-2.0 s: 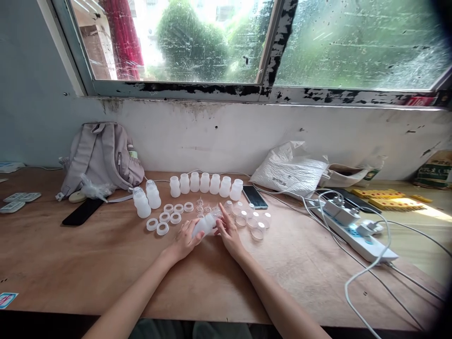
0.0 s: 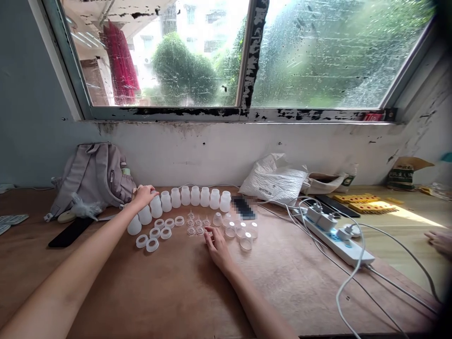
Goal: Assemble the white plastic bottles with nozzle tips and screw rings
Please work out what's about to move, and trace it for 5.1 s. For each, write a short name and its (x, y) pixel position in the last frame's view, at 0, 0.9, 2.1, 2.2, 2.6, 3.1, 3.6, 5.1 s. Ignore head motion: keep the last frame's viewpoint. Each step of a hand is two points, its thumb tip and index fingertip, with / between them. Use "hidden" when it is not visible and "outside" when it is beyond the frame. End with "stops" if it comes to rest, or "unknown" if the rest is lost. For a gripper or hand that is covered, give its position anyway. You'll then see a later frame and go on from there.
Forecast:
white screw ring: (166, 233) (167, 233) (200, 245) (200, 246) (201, 239) (204, 238) (205, 239) (191, 237)
clear nozzle tip: hidden hidden (188, 233) (190, 234) (194, 234) (202, 239) (203, 239) (193, 238)
left hand: (159, 191)/(155, 192) (172, 236)/(172, 230) (203, 248)/(203, 239) (200, 241)/(202, 240) (196, 231)/(199, 236) (202, 243)/(204, 237) (204, 243)/(206, 236) (193, 233)/(195, 242)
right hand: (207, 233)/(204, 230) (208, 237)/(204, 230) (215, 236)/(210, 236) (215, 236)/(209, 236) (203, 240)/(200, 235) (206, 239)/(208, 240) (208, 239)/(211, 238) (197, 241)/(200, 251)

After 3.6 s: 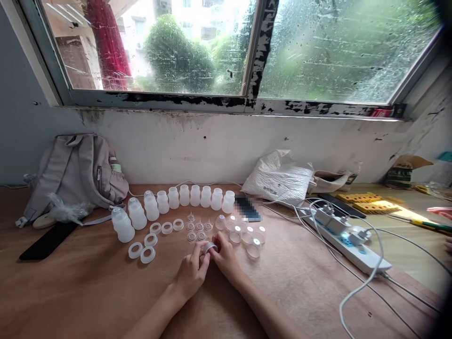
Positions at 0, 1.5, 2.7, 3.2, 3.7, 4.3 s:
white plastic bottle: (162, 202) (162, 202) (172, 221) (196, 241) (194, 245) (196, 249)
white screw ring: (209, 248) (194, 247) (207, 239) (211, 230) (208, 240) (208, 244)
clear nozzle tip: (206, 249) (196, 248) (210, 240) (216, 232) (215, 237) (216, 242)
left hand: (208, 254)/(210, 245) (196, 243)/(197, 252) (175, 220)/(173, 216) (201, 247)/(192, 229) (198, 252)/(197, 233) (197, 254)/(200, 236)
right hand: (212, 247)/(215, 247) (201, 254)/(204, 264) (213, 241)/(216, 250) (219, 236)/(216, 238) (220, 237)/(218, 238) (219, 237)/(223, 251)

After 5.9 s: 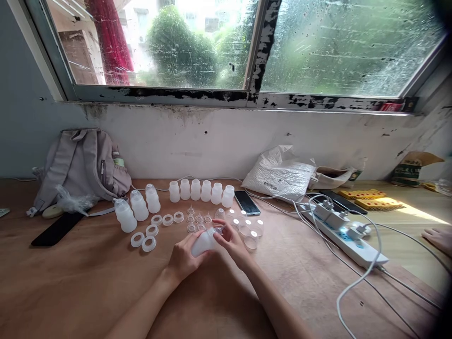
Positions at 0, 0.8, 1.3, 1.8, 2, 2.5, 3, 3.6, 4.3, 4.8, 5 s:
white plastic bottle: (202, 243) (208, 246) (205, 240) (206, 239) (205, 240) (207, 239) (206, 239) (193, 246) (192, 244) (174, 200) (166, 194)
white screw ring: (213, 235) (214, 234) (213, 231) (215, 232) (215, 234) (216, 232) (215, 231) (192, 229) (192, 231) (172, 190) (170, 189)
clear dome cap: (251, 241) (251, 241) (251, 241) (234, 226) (223, 228) (221, 229) (219, 227) (192, 224) (191, 226) (170, 184) (165, 180)
left hand: (208, 250)/(205, 231) (217, 255)/(215, 242) (211, 248)/(207, 230) (209, 246)/(207, 231) (210, 247)/(207, 231) (211, 248)/(208, 231) (209, 247)/(206, 233) (197, 254)/(192, 240) (190, 236)/(183, 216) (176, 185)/(168, 183) (171, 182)/(163, 180)
right hand: (215, 234)/(213, 219) (217, 235)/(213, 225) (248, 225)/(250, 225) (239, 219)/(239, 219) (230, 223)/(230, 224) (227, 225)/(224, 222) (222, 224)/(220, 223) (194, 227)/(189, 216) (205, 231)/(197, 225) (206, 224)/(201, 225) (206, 224)/(202, 222)

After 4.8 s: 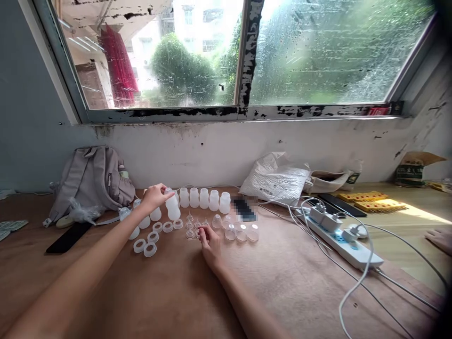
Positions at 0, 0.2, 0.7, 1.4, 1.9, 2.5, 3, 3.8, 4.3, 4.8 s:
white plastic bottle: (173, 207) (167, 202) (165, 204) stops
white screw ring: (178, 224) (178, 224) (178, 224) (179, 223) (189, 228) (190, 232) (191, 234) (197, 237) (199, 243) (195, 238)
clear nozzle tip: hidden hidden (199, 233) (199, 233) (199, 233) (198, 231) (195, 230) (199, 236) (199, 242) (196, 236)
left hand: (174, 193)/(168, 192) (170, 190)/(164, 189) (167, 192)/(161, 192) (181, 224)/(181, 216) (191, 234)/(190, 221) (193, 238)/(191, 226) (195, 242)/(193, 229) (197, 246)/(198, 231) (198, 249)/(201, 239) (196, 245)/(198, 234)
right hand: (202, 229)/(197, 230) (202, 228)/(199, 227) (201, 228)/(198, 227) (204, 235)/(201, 229) (199, 235)/(199, 231) (197, 236)/(200, 229) (198, 235)/(200, 231) (199, 237)/(201, 235) (202, 241)/(203, 238) (200, 236)/(199, 233)

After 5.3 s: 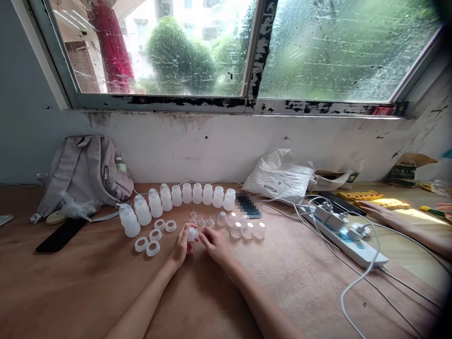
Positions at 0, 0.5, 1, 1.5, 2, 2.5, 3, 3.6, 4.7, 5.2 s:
white plastic bottle: (177, 195) (177, 195) (178, 194) (179, 225) (196, 233) (199, 235) stops
white screw ring: (192, 234) (187, 236) (210, 219) (209, 218) (207, 219) (207, 231) stops
clear nozzle tip: (196, 234) (190, 237) (212, 224) (213, 222) (213, 222) (214, 229) (215, 229) (211, 228) (213, 228) hidden
left hand: (190, 229)/(196, 231) (190, 228)/(193, 234) (183, 194)/(179, 189) (176, 217)/(178, 213) (199, 232)/(195, 221) (205, 240)/(202, 227) (206, 244)/(202, 227) (205, 241)/(199, 225) (206, 244)/(200, 228) (209, 242)/(202, 229)
right hand: (200, 234)/(202, 242) (195, 238)/(198, 248) (214, 223)/(214, 231) (214, 222)/(214, 229) (217, 221)/(216, 221) (217, 226)/(219, 229) (215, 223)/(220, 233) (210, 226)/(211, 226) (214, 223)/(214, 231) (208, 226)/(206, 225)

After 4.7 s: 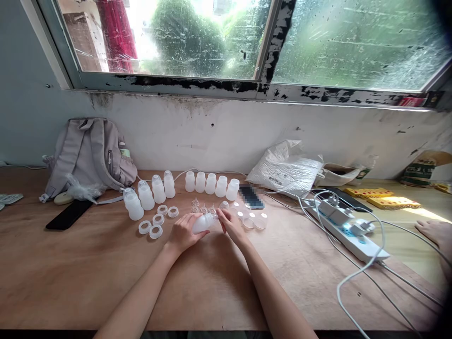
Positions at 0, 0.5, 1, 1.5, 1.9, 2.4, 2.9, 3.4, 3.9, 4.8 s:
white plastic bottle: (201, 224) (202, 223) (203, 233) (205, 238) (203, 240) (204, 225) (199, 219) (198, 221) (201, 221) (207, 232)
white screw ring: (209, 219) (210, 217) (209, 216) (210, 220) (210, 222) (210, 215) (205, 212) (205, 215) (209, 216) (217, 230)
clear dome cap: (238, 219) (238, 219) (238, 219) (238, 219) (238, 219) (238, 219) (236, 215) (225, 208) (216, 212) (224, 229)
left hand: (207, 231)/(203, 215) (211, 228)/(204, 216) (210, 223)/(209, 222) (215, 234)/(215, 230) (213, 235)/(216, 234) (209, 231)/(204, 218) (203, 224)/(198, 211) (201, 225)/(199, 209) (202, 226)/(199, 213) (212, 242)/(210, 222)
right hand: (217, 211)/(216, 219) (211, 214)/(208, 212) (212, 215)/(207, 211) (211, 216)/(206, 214) (213, 218)/(204, 213) (209, 219)/(205, 211) (233, 215)/(235, 208) (229, 205)/(229, 200) (217, 211)/(215, 205) (224, 205)/(210, 212)

